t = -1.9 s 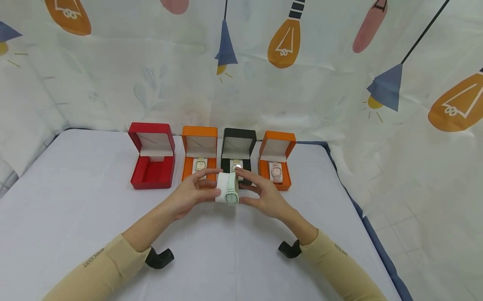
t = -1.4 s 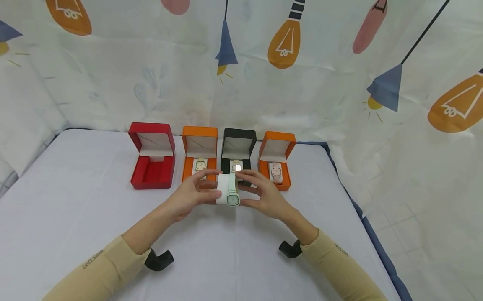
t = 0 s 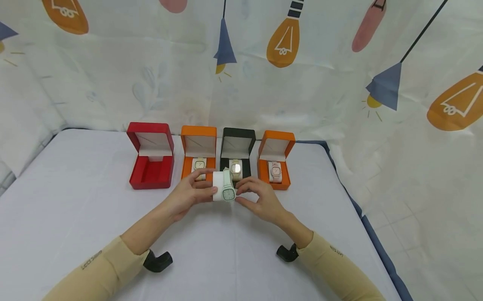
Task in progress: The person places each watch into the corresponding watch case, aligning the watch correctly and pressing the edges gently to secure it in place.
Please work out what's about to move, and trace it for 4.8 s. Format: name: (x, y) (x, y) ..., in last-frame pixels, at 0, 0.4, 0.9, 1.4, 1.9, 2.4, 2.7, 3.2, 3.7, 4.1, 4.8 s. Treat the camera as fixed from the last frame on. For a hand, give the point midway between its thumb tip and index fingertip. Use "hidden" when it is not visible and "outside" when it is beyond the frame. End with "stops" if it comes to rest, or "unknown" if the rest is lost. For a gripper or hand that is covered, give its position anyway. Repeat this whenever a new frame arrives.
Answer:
mint green watch on white cushion: (225, 186) (225, 184) (229, 185) (231, 183) stops
right hand: (228, 199) (228, 200) (228, 200) (232, 197) (231, 192) (236, 193) (237, 188) (234, 186) (228, 191) stops

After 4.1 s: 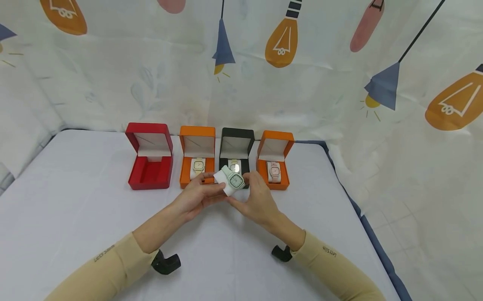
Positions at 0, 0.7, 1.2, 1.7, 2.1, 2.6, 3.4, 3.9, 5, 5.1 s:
mint green watch on white cushion: (230, 181) (230, 180) (227, 182) (227, 187) stops
right hand: (225, 191) (227, 189) (222, 191) (227, 189) (225, 191) (224, 194) (221, 197) stops

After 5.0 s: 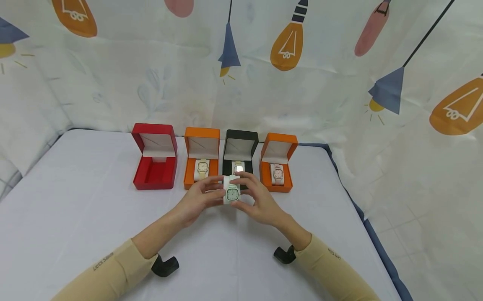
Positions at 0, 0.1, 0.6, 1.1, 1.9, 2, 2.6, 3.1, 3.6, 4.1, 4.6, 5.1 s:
mint green watch on white cushion: (232, 190) (232, 190) (233, 189) (234, 190) (232, 190) (231, 192) (228, 192) (221, 191) (201, 182) (179, 178) (160, 172) (154, 169)
left hand: (217, 186) (217, 187) (216, 186) (219, 188) (219, 191) (219, 192) (216, 192) (210, 191) (189, 183) (168, 177) (148, 172) (140, 168)
right hand: (223, 195) (223, 195) (224, 193) (224, 192) (224, 191) (223, 192) (224, 192) (223, 192) (221, 196) (221, 201) stops

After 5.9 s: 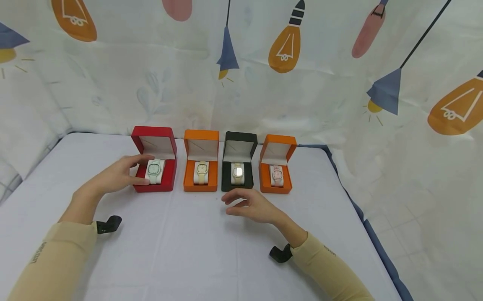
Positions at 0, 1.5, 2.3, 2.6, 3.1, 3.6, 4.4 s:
left hand: (142, 170) (121, 143) (124, 122) (130, 123) (132, 127) (130, 133) (129, 137)
right hand: (217, 208) (188, 180) (172, 160) (169, 159) (166, 158) (155, 151) (146, 145)

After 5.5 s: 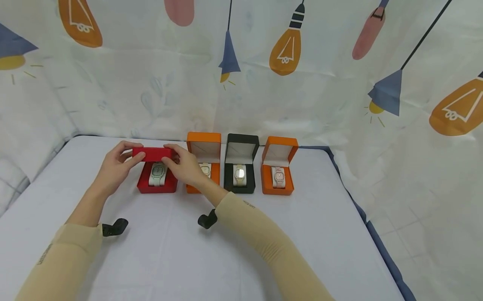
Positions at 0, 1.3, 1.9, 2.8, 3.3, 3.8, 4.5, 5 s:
left hand: (131, 149) (137, 172) (140, 168) (165, 141) (181, 135) (186, 133) (187, 137) (186, 145)
right hand: (152, 153) (151, 172) (157, 177) (186, 146) (198, 132) (200, 133) (201, 137) (200, 145)

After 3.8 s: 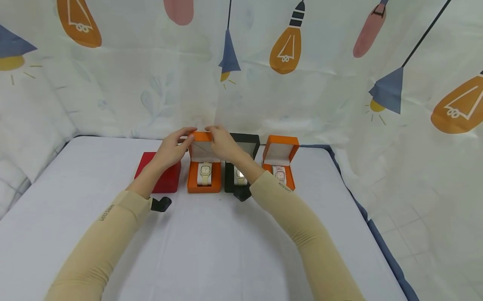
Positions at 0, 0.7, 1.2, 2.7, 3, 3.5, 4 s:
larger orange watch case: (205, 162) (204, 163) (204, 166) (203, 172) stops
left hand: (187, 133) (187, 136) (186, 145) (188, 161) (188, 164) (188, 169) (189, 173)
right hand: (200, 132) (202, 137) (201, 145) (196, 160) (196, 164) (196, 168) (196, 173)

